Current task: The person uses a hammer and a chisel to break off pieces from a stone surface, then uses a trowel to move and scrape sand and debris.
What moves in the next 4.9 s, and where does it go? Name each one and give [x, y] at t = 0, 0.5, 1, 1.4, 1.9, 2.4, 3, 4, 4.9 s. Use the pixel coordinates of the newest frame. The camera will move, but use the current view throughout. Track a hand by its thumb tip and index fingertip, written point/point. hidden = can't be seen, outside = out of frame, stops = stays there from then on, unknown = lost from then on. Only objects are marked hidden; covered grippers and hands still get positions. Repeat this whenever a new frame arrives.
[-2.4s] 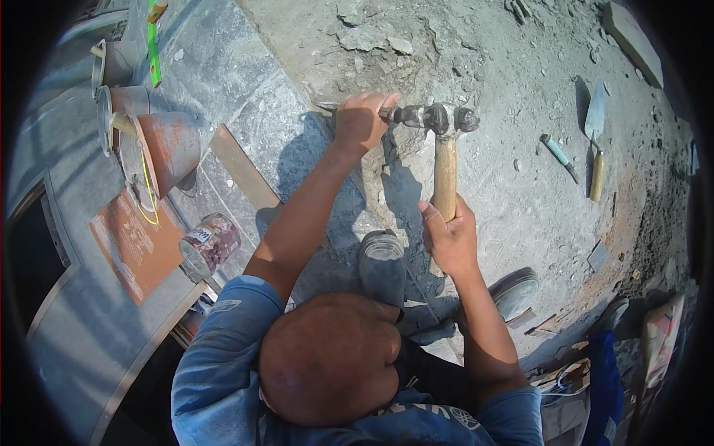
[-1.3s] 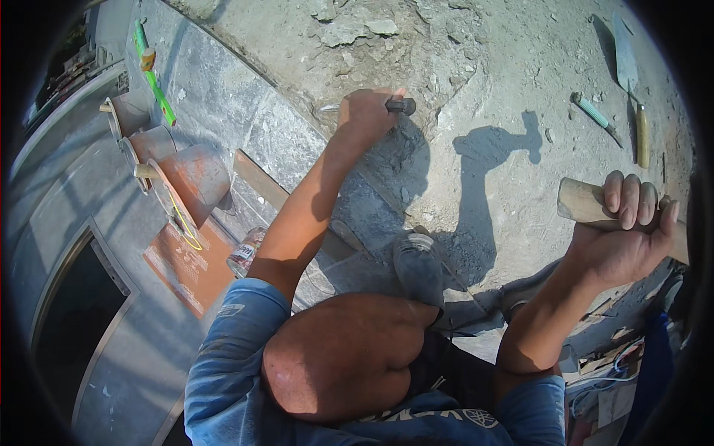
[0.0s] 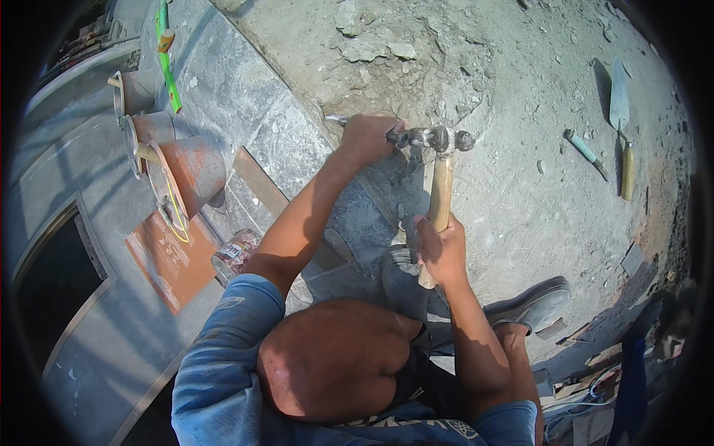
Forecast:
ball-peen hammer with wooden handle: [440, 187] [612, 199] [474, 254] [485, 254] stops
steel chisel: [366, 128] [387, 162] [367, 271] [326, 301] [308, 335] [315, 350] [316, 355] [319, 346] [316, 327]
pointed trowel with wooden handle: [621, 125] [621, 125] [621, 125] [620, 126] [480, 109] [437, 24] [412, 22] [430, 98] [486, 40]
left hand: [403, 128]/[393, 133] [431, 180]/[403, 182] [399, 261]/[368, 266] [345, 289]/[332, 300] [322, 322]/[319, 340] [325, 335]/[324, 352] [326, 340]/[325, 359] [328, 333]/[326, 350] [344, 274]/[339, 281]
right hand: [419, 217]/[425, 222] [576, 198]/[577, 205] [487, 275]/[504, 269] [608, 162]/[624, 146] [519, 126]/[526, 126] [466, 28]/[490, 33] [447, 23]/[468, 20] [473, 79]/[486, 70] [505, 51]/[519, 43]

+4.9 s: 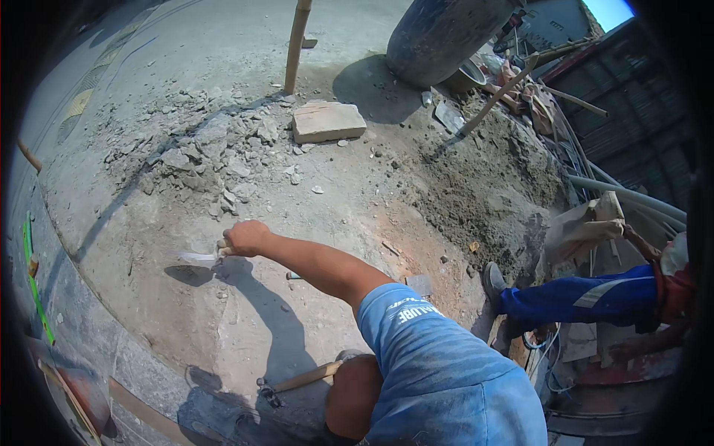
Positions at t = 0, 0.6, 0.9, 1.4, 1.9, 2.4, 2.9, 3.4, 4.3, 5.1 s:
pointed trowel with wooden handle: [209, 258] [190, 273] [167, 307] [151, 292] [147, 333] [152, 292] [150, 321] [167, 285] [285, 197] [390, 247]
right hand: [226, 255]/[235, 242] [230, 262]/[225, 252] [209, 286]/[203, 272] [187, 270]/[187, 256] [182, 309]/[182, 294] [185, 269]/[190, 252] [192, 294]/[190, 278] [206, 272]/[215, 258] [284, 216]/[289, 209] [368, 280]/[379, 263]

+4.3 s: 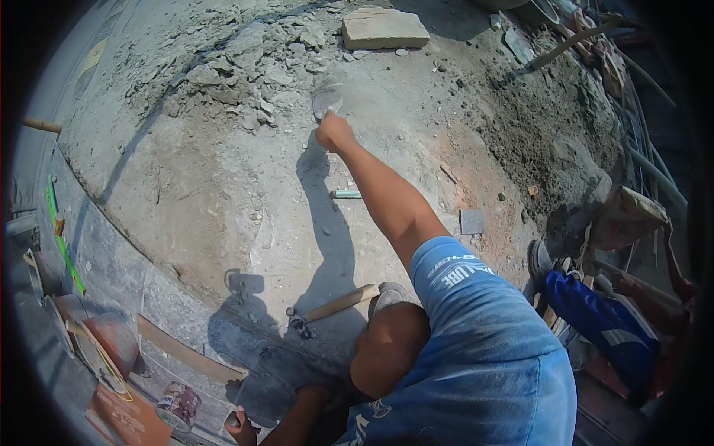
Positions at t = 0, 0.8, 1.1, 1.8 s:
steel chisel: [234, 421] [220, 398] [215, 391] [210, 385]
pointed trowel with wooden handle: [327, 109] [432, 173] [490, 226] [413, 166]
small square gray tile piece: [472, 222] [472, 222] [471, 222] [368, 106]
left hand: [241, 413]/[244, 415] [225, 387]/[229, 403] [226, 380]/[224, 388] [218, 376]/[216, 385]
right hand: [325, 130]/[332, 122] [415, 208]/[429, 190] [463, 254]/[484, 243] [402, 223]/[419, 191]

